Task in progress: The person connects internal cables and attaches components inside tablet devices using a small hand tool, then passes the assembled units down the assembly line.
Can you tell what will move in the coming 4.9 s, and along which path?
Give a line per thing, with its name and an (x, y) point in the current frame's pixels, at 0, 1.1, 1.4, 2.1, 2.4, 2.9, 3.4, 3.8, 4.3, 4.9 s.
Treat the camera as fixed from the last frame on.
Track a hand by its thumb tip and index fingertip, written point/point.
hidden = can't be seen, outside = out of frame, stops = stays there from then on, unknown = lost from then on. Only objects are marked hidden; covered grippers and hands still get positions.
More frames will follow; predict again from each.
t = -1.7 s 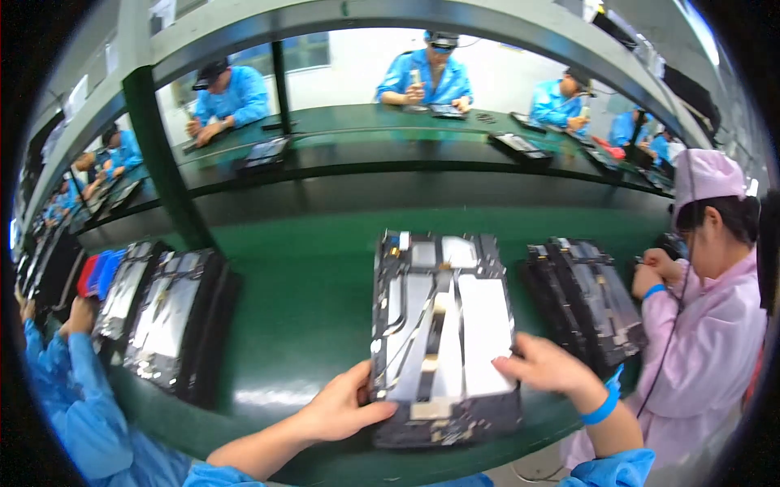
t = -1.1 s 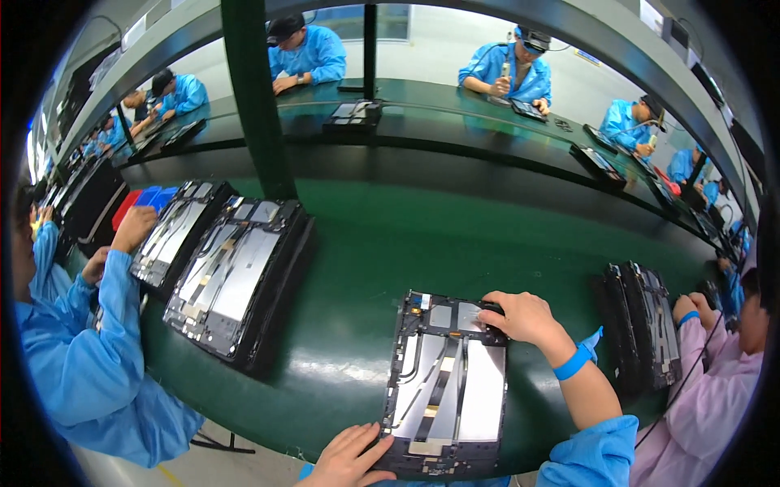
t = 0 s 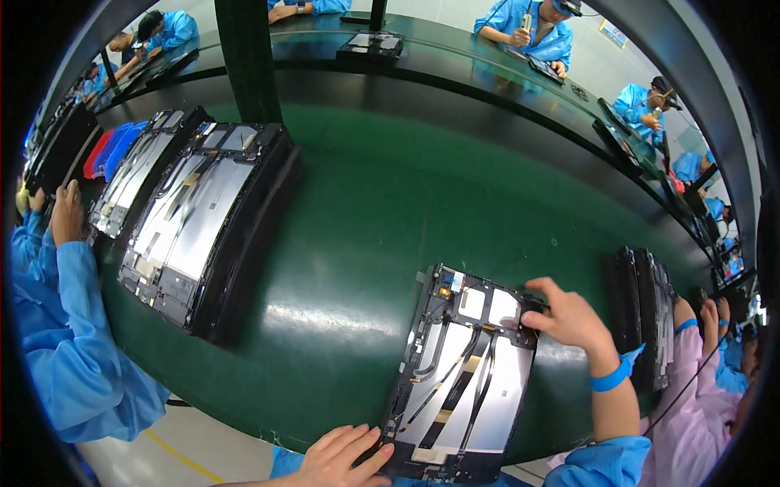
open tablet with exposed internals: (464, 375) (462, 362) (458, 362) stops
black plastic pry tool: (533, 301) (477, 283) (473, 290) (469, 295) (469, 294) (470, 295) (471, 294) (477, 293) (475, 292) (461, 325)
left hand: (390, 479)/(388, 449) (402, 316)/(398, 295) (418, 334)/(412, 328) stops
right hand: (523, 317)/(539, 284) (469, 299)/(471, 286) (464, 306)/(466, 293) (458, 301)/(466, 292) (458, 300)/(465, 294) (457, 299)/(465, 292) (458, 301)/(464, 292) (455, 308)/(466, 301) (458, 306)/(475, 303) (458, 333)/(469, 327)

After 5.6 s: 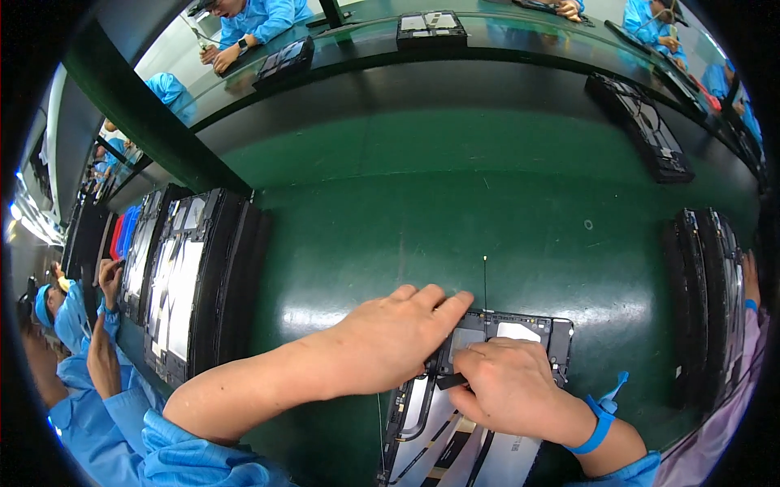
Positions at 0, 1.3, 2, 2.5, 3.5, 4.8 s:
open tablet with exposed internals: (469, 412) (470, 416) (485, 418) (495, 409) (491, 415) (499, 407)
black plastic pry tool: (452, 381) (535, 322) (579, 358) (583, 366) (598, 353) (642, 382)
left hand: (424, 365)/(463, 298) (506, 394)/(467, 367) (521, 390)/(539, 365) (532, 423)/(545, 395) (532, 436)/(550, 387) (547, 441)/(556, 380)
right hand: (459, 387)/(472, 380) (518, 342)/(536, 333) (559, 381)/(574, 377) (568, 390)/(575, 385) (572, 385)/(575, 376) (631, 376)/(611, 389)

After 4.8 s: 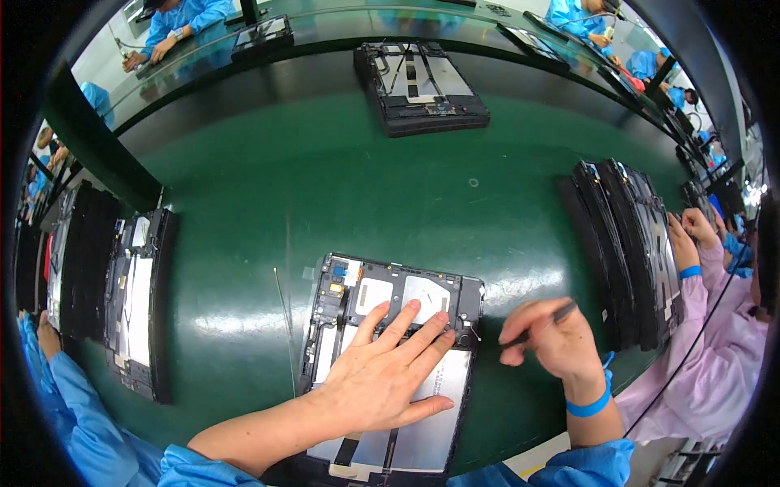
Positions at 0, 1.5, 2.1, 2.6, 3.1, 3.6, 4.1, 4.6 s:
open tablet with exposed internals: (388, 365) (388, 374) (390, 377) (387, 380) (383, 383) (380, 387) (360, 410) (364, 407)
black plastic pry tool: (540, 326) (506, 331) (504, 341) (493, 364) (503, 324) (516, 328) (306, 359) (315, 352)
right hand: (524, 321)/(504, 336) (468, 334)/(481, 332) (471, 346)/(476, 340) (460, 355)/(467, 347) (472, 328)/(479, 332) (480, 337)/(483, 333) (315, 376)/(295, 367) (323, 377)/(317, 365)

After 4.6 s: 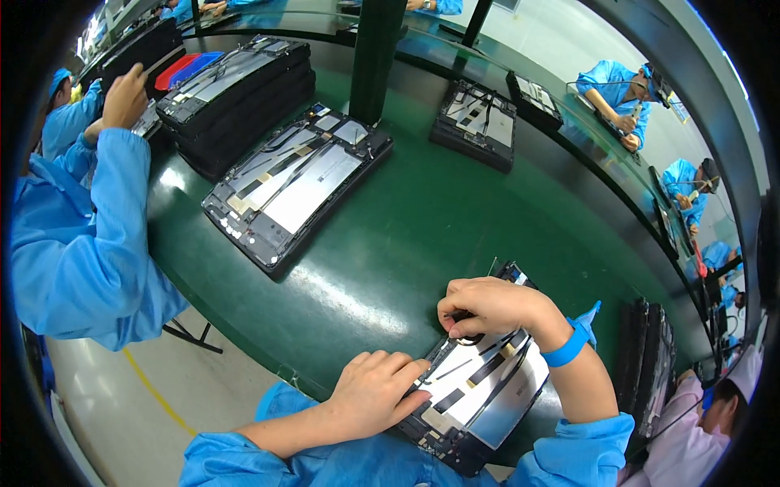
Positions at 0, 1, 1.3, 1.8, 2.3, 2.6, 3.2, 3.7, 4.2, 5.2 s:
open tablet with exposed internals: (478, 371) (488, 368) (488, 367) (492, 365) (488, 363) (488, 364) (490, 363) (489, 357) (480, 361) (480, 366)
black plastic pry tool: (461, 317) (467, 354) (462, 335) (466, 312) (473, 310) (471, 313) (485, 300) (498, 278) (493, 275) (501, 322)
left hand: (424, 396)/(424, 367) (414, 403)/(425, 373) (412, 405)/(423, 375) (435, 397)/(444, 350) (431, 395)/(443, 346) (431, 395)/(445, 346) (434, 390)/(446, 344) (445, 375)/(448, 349) (475, 306)/(466, 286) (482, 303)/(473, 284)
right hand: (454, 337)/(453, 327) (458, 366)/(456, 358) (457, 350)/(459, 344) (453, 339)/(466, 330) (464, 334)/(471, 329) (464, 336)/(470, 331) (476, 323)/(483, 317) (492, 298)/(496, 295) (489, 299)/(491, 294) (484, 326)/(485, 324)

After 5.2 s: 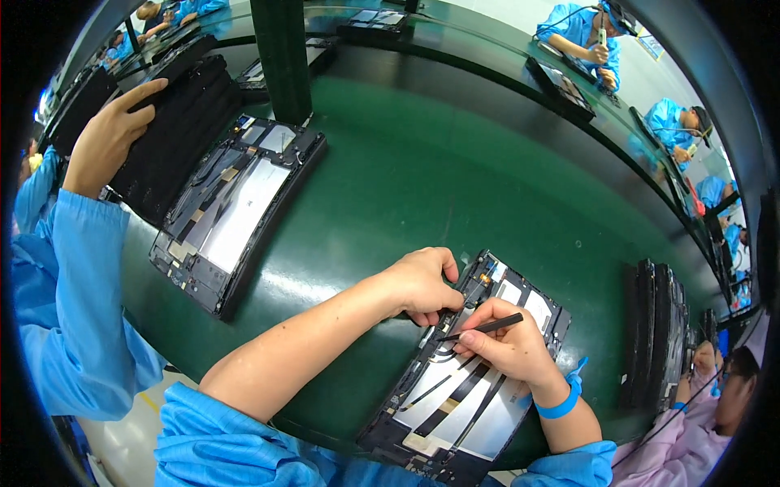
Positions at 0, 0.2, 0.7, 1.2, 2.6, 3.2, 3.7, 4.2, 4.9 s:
open tablet with exposed internals: (468, 375) (468, 372) (470, 369) (468, 372) (467, 368) (468, 369) (464, 377) (471, 364) (239, 200)
black plastic pry tool: (483, 328) (487, 332) (492, 339) (505, 305) (489, 266) (490, 266) (487, 265) (543, 414) hidden
left hand: (459, 306)/(449, 282) (459, 307)/(448, 283) (459, 310)/(450, 289) (460, 302)/(449, 285) (457, 334)/(462, 301) (454, 343)/(466, 308) (453, 341)/(465, 305) (406, 394)/(382, 347) (181, 219)/(185, 201)
right hand: (463, 337)/(465, 331) (459, 345)/(469, 337) (455, 346)/(470, 340) (478, 298)/(488, 302) (472, 294)/(490, 288) (479, 296)/(487, 290) (484, 299)/(492, 287) (521, 423)/(517, 405) (250, 233)/(276, 241)

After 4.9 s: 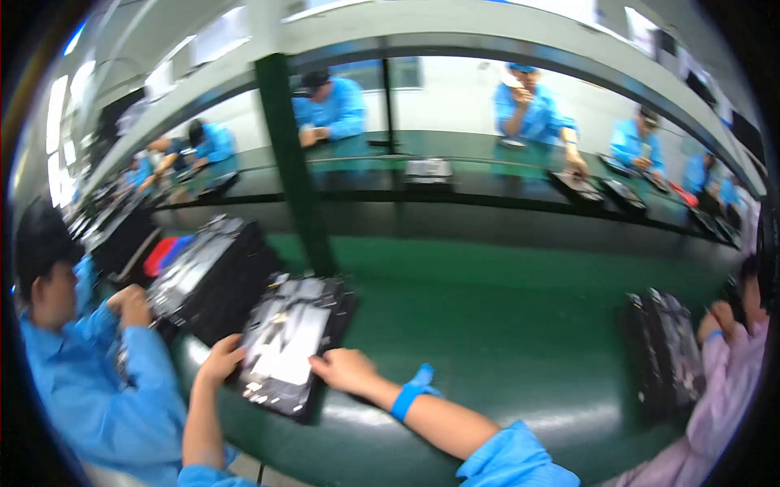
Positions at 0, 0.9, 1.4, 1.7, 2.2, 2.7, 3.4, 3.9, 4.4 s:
open tablet with exposed internals: (670, 345) (667, 350) (676, 339) (638, 335) (460, 420) (471, 422) (468, 440) (469, 433) (476, 441)
black plastic pry tool: hidden hidden (715, 312) (679, 323) hidden hidden hidden hidden hidden
left hand: (243, 354)/(242, 341) (669, 390)/(644, 366) (668, 384)/(645, 354) (620, 385)/(591, 343) outside/(385, 460) outside/(410, 473) outside outside outside/(459, 486)
right hand: (307, 363)/(325, 368) (682, 340)/(694, 349) (700, 325)/(708, 318) (660, 332)/(668, 326) (515, 399)/(530, 379) (501, 363)/(517, 343) (446, 440)/(435, 436) (442, 446)/(439, 443) (439, 382)/(430, 379)

